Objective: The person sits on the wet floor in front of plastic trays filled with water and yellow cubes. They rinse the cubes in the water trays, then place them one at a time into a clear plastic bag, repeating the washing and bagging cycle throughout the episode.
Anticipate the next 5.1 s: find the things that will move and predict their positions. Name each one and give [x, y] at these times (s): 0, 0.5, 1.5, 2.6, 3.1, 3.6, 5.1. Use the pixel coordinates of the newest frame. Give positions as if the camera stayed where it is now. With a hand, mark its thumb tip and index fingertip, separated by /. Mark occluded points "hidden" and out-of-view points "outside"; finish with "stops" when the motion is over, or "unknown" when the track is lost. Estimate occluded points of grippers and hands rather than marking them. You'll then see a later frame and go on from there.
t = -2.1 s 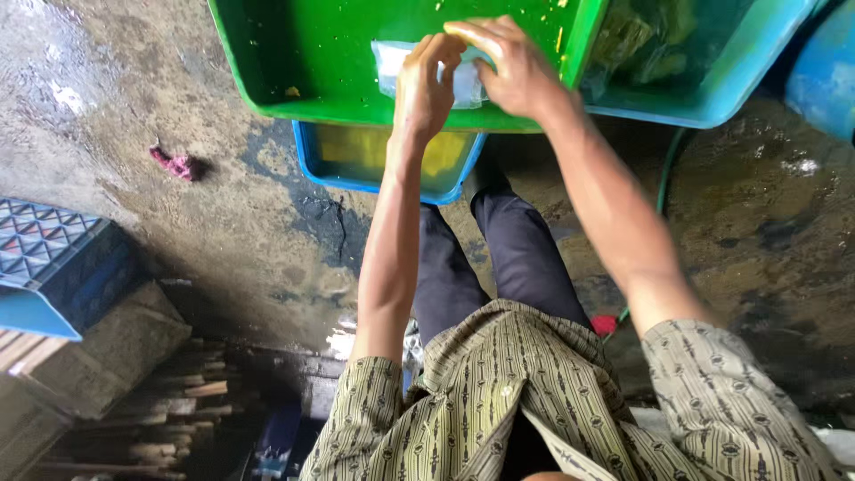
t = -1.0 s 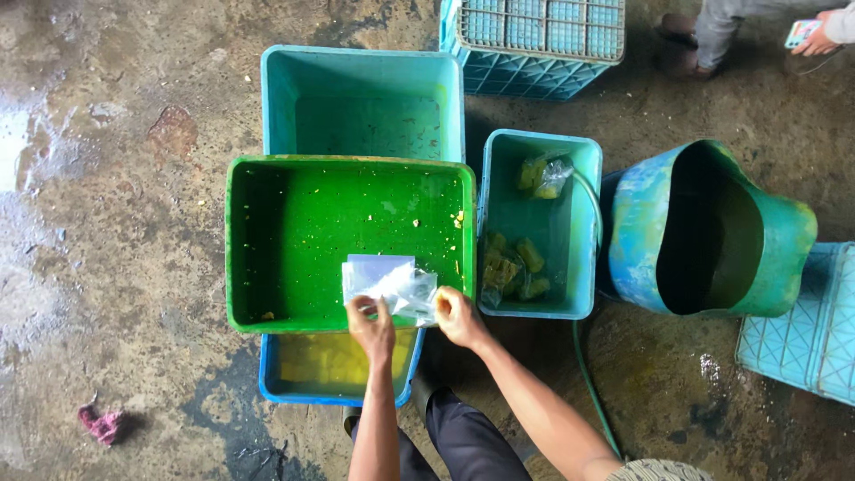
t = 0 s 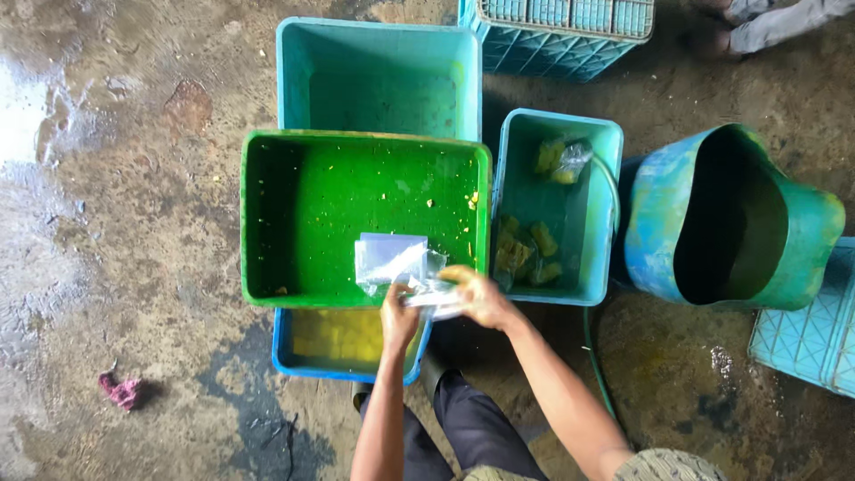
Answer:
clear plastic bag: [430, 299] [432, 307] [414, 301] [334, 307] [335, 305] hidden hidden
left hand: [424, 304]/[415, 289] [420, 301]/[408, 287] [386, 306]/[377, 291] [302, 303]/[299, 288] [329, 294]/[313, 285] [335, 359]/[328, 361] [336, 359]/[347, 353]
right hand: [452, 298]/[445, 278] [458, 310]/[444, 282] [445, 294]/[442, 283] [364, 300]/[363, 283] [351, 319]/[348, 310] [323, 331]/[333, 323] [351, 375]/[356, 360]

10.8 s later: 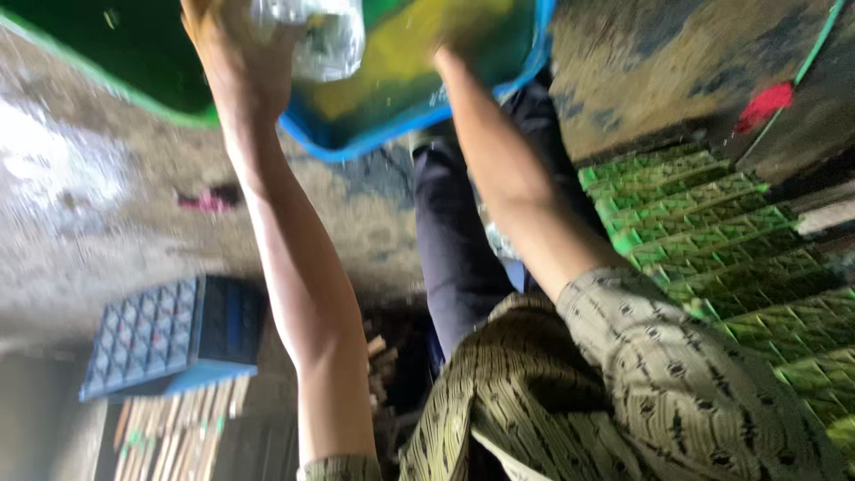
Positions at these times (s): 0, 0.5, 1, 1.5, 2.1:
clear plastic bag: [321, 35] outside [317, 21] stops
handful of yellow cubes: hidden hidden hidden [438, 35] [456, 43]
left hand: [301, 27]/outside [319, 11]/outside [380, 99]/[368, 92] [401, 44]/[412, 43] [425, 10]/[450, 1]

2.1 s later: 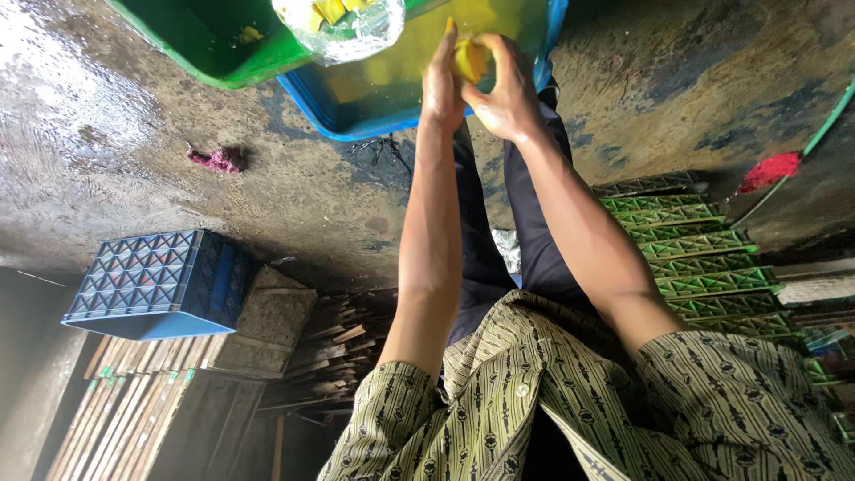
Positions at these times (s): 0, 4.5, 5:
clear plastic bag: [342, 24] outside [400, 3]
left hand: [445, 26]/[470, 21] outside outside
right hand: [467, 88]/[483, 39] [383, 0]/outside outside

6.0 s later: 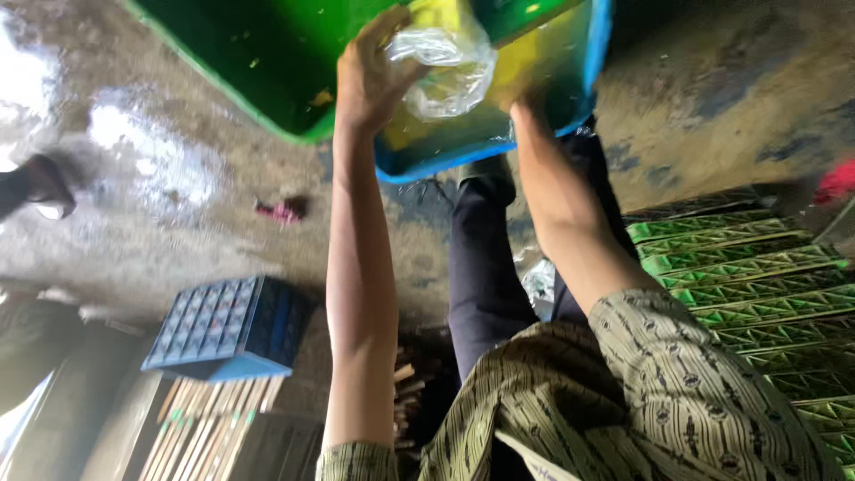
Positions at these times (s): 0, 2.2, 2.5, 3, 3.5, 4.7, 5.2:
clear plastic bag: [444, 60] [445, 21] outside outside [500, 8] hidden hidden
handful of yellow cubes: hidden outside [423, 10] hidden hidden hidden hidden
left hand: [426, 64]/[407, 16] [417, 18]/outside [392, 13]/outside [429, 30]/outside [485, 46]/outside [337, 67]/[330, 64] [427, 88]/[421, 97]
right hand: [490, 56]/[518, 14] outside [413, 3]/outside outside [553, 45]/[533, 16] outside [544, 32]/[565, 27]

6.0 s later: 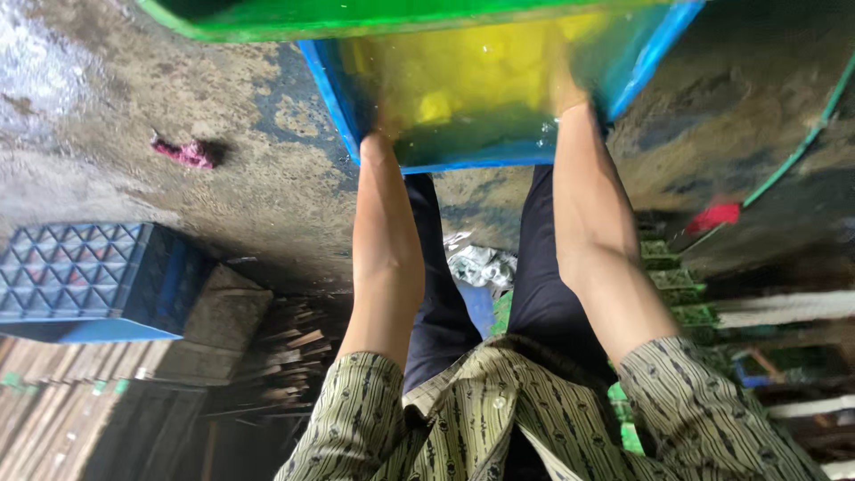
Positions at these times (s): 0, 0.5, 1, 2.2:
left hand: [404, 59]/[395, 51] [417, 57]/[420, 45] [440, 63]/[444, 43] [431, 71]/[453, 78]
right hand: [563, 9]/outside [556, 21]/[539, 14] [542, 37]/[523, 35] [481, 48]/[451, 68]

